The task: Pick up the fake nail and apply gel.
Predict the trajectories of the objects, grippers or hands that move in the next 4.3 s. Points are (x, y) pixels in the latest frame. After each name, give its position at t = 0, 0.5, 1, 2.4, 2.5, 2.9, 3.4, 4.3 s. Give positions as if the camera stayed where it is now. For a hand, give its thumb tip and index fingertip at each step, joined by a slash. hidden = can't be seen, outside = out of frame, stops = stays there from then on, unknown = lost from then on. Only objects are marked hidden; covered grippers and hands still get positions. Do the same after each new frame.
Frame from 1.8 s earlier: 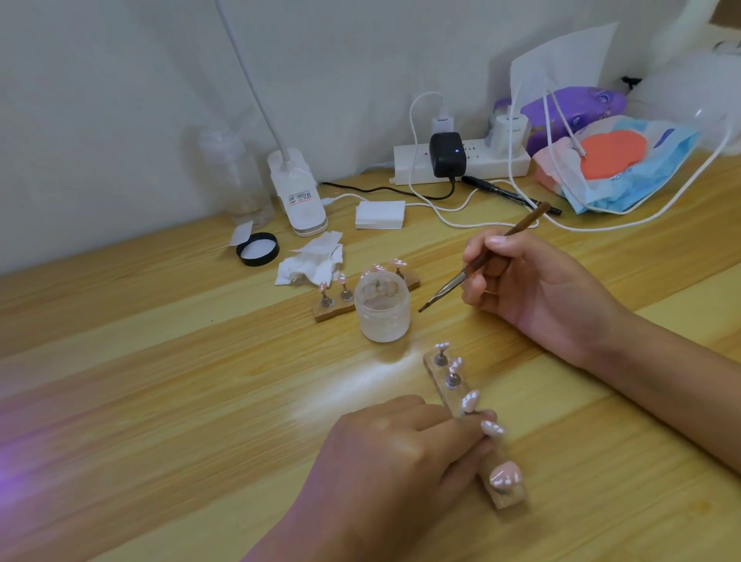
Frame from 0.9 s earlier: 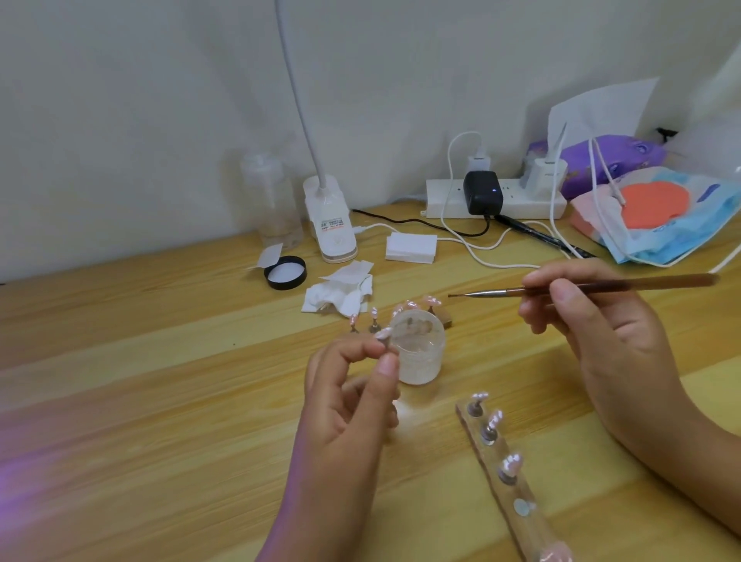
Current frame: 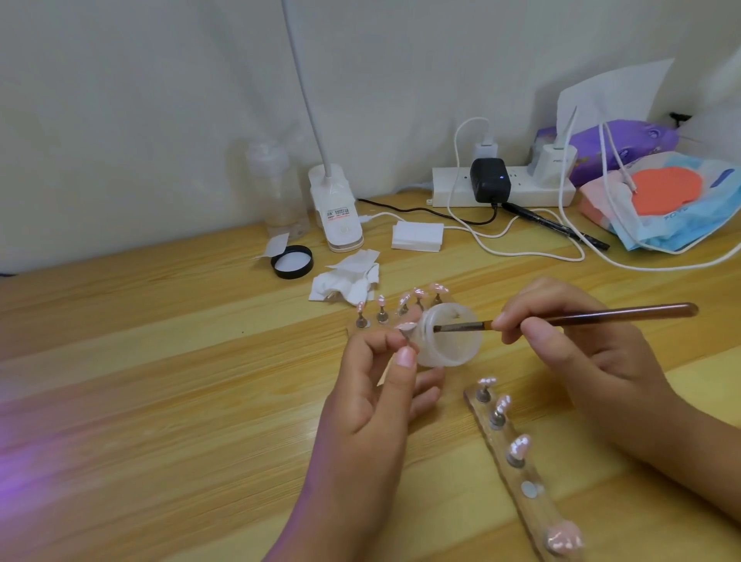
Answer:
brown-handled nail brush: (565, 320) (589, 305) (593, 283) (565, 299) (560, 299) (552, 311) (566, 304) (566, 290)
translucent gel jar: (446, 335) (431, 329) stops
pink fake nail on metal stand: (406, 327) (391, 321) (395, 323) (461, 370) (463, 371) (462, 380) (459, 364) (504, 408)
left hand: (407, 335)/(420, 351) (394, 347)/(402, 343) (411, 337)/(411, 347) (455, 387)/(458, 379) (460, 388)/(462, 382) (460, 388)/(459, 390) (458, 380)/(455, 373) (509, 430)/(501, 424)
right hand: (524, 319)/(496, 323) (547, 307)/(521, 316) (575, 284)/(550, 292) (558, 296)/(542, 309) (554, 294)/(539, 307) (546, 306)/(529, 324) (563, 302)/(544, 312) (556, 289)/(536, 298)

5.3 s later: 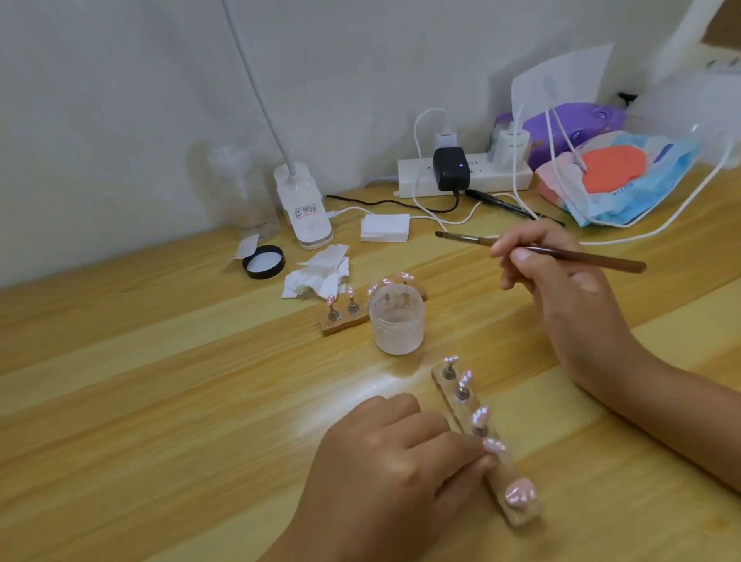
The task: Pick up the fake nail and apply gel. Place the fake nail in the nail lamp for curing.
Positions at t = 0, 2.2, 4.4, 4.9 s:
brown-handled nail brush: (541, 250) hidden hidden (456, 296)
cardboard nail holder strip: (483, 440) outside hidden hidden
left hand: (489, 445)/(478, 451) (734, 206)/outside unknown
right hand: (511, 252)/(493, 251) outside unknown

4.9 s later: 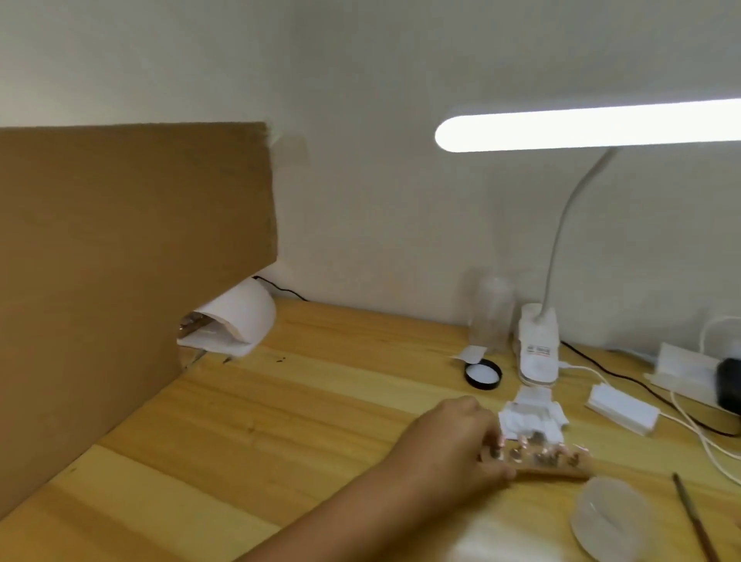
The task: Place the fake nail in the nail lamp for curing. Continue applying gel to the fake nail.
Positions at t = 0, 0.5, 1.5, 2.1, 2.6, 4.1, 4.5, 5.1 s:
brown-handled nail brush: (697, 521) (697, 521) outside outside outside outside outside outside
translucent gel jar: (611, 520) (611, 520) (611, 520) (611, 520) (611, 520) (611, 520) (611, 520) (639, 520)
pink fake nail on metal stand: hidden hidden outside outside outside (643, 523) (589, 477) (623, 500)

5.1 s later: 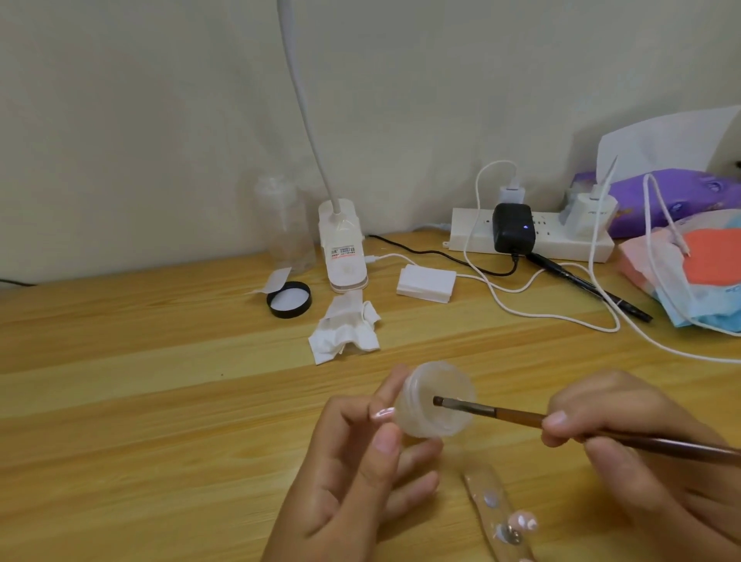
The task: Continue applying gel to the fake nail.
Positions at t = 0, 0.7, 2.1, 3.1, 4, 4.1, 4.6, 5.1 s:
brown-handled nail brush: (588, 430) (602, 400) (594, 404) (587, 406) (589, 382) (587, 383) (574, 414) (582, 393)
translucent gel jar: (434, 400) (422, 389) (410, 385) stops
pink fake nail on metal stand: (384, 414) (382, 414) (444, 461) (447, 467) (434, 449) (435, 452) (445, 465) (452, 472)
left hand: (417, 459)/(415, 452) (405, 442)/(403, 435) (459, 510)/(449, 476) (459, 506)/(456, 478) (449, 496)/(442, 461) (447, 497)/(443, 470) (457, 514)/(449, 476) (462, 510)/(461, 477)
right hand: (523, 438)/(524, 497) (609, 398)/(573, 390) (608, 402)/(577, 399) (598, 393)/(573, 401) (597, 379)/(577, 391) (589, 384)/(583, 388) (599, 395)/(569, 387) (600, 384)/(587, 383)

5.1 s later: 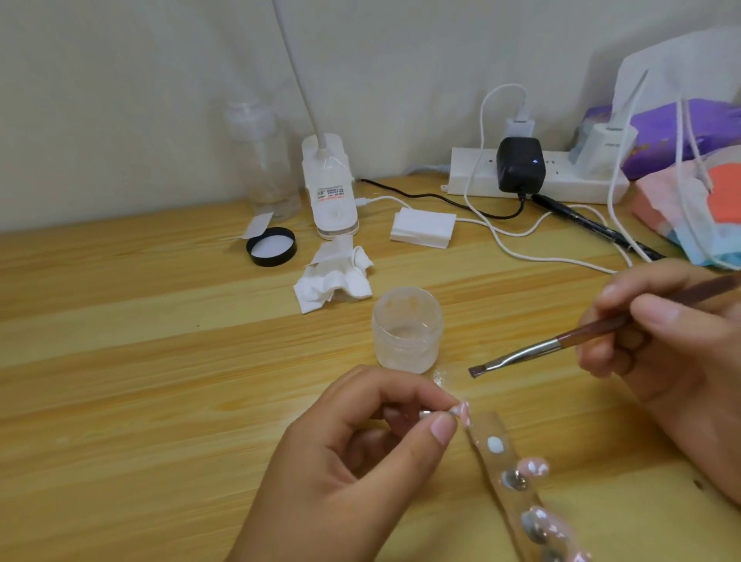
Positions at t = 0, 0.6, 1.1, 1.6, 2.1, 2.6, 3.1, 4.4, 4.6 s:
brown-handled nail brush: (607, 327) (622, 338) (618, 346) (652, 339) (632, 328) (636, 338) (613, 337) (624, 294) (625, 291)
pink fake nail on metal stand: (461, 413) (465, 420) (471, 428) (463, 415) (461, 408) (455, 408) (460, 409) (512, 428) (516, 434)
left hand: (470, 455)/(467, 421) (466, 455)/(470, 431) (478, 456)/(468, 447) (473, 438)/(471, 430) (462, 439)/(462, 437) (467, 427)/(467, 445) (473, 454)/(460, 435) (519, 447)/(526, 432) (531, 458)/(516, 446)
right hand: (628, 316)/(614, 315) (625, 323)/(609, 332) (612, 324)/(600, 345) (665, 336)/(625, 337) (638, 328)/(588, 327) (620, 323)/(620, 335) (605, 338)/(588, 340) (605, 276)/(619, 290) (610, 274)/(623, 284)

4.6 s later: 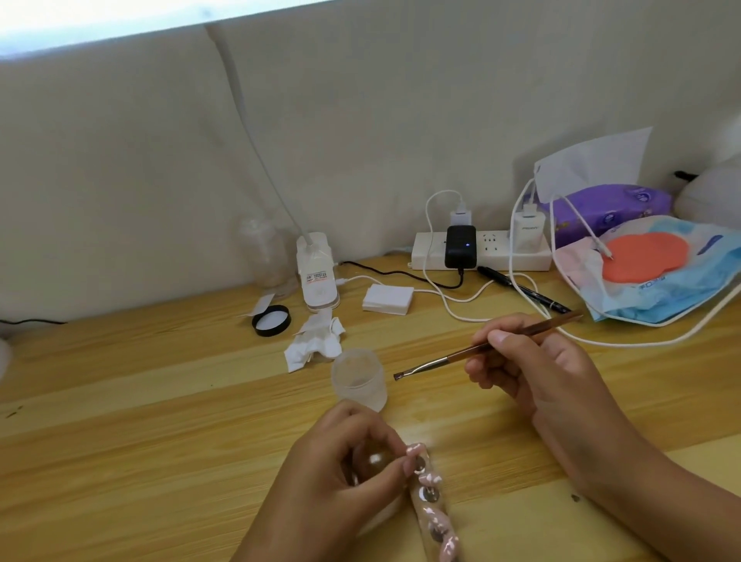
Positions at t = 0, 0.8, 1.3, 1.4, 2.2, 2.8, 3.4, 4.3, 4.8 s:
brown-handled nail brush: (487, 345) (486, 346) (496, 335) (491, 338) (491, 347) (482, 373) (453, 396) (501, 341) (475, 375)
translucent gel jar: (359, 379) (359, 379) (359, 379) (359, 379) (359, 379) (362, 384) (380, 391) (361, 390) (361, 390)
pink fake nail on metal stand: (430, 486) (413, 461) (371, 439) (360, 423) (309, 398) (312, 382) (334, 401) (346, 412) (371, 429)
left hand: (428, 472)/(417, 462) (430, 521)/(411, 492) (404, 503)/(380, 452) (390, 497)/(370, 447) (347, 432)/(321, 415) (330, 404)/(334, 406) (354, 453)/(350, 427) (348, 446)/(352, 428) (370, 465)/(369, 449)
right hand: (486, 333)/(475, 341) (494, 335)/(470, 339) (499, 319)/(469, 332) (504, 332)/(465, 336) (485, 347)/(462, 348) (478, 371)/(441, 368) (449, 396)/(419, 399) (526, 334)/(476, 330) (482, 369)/(465, 375)

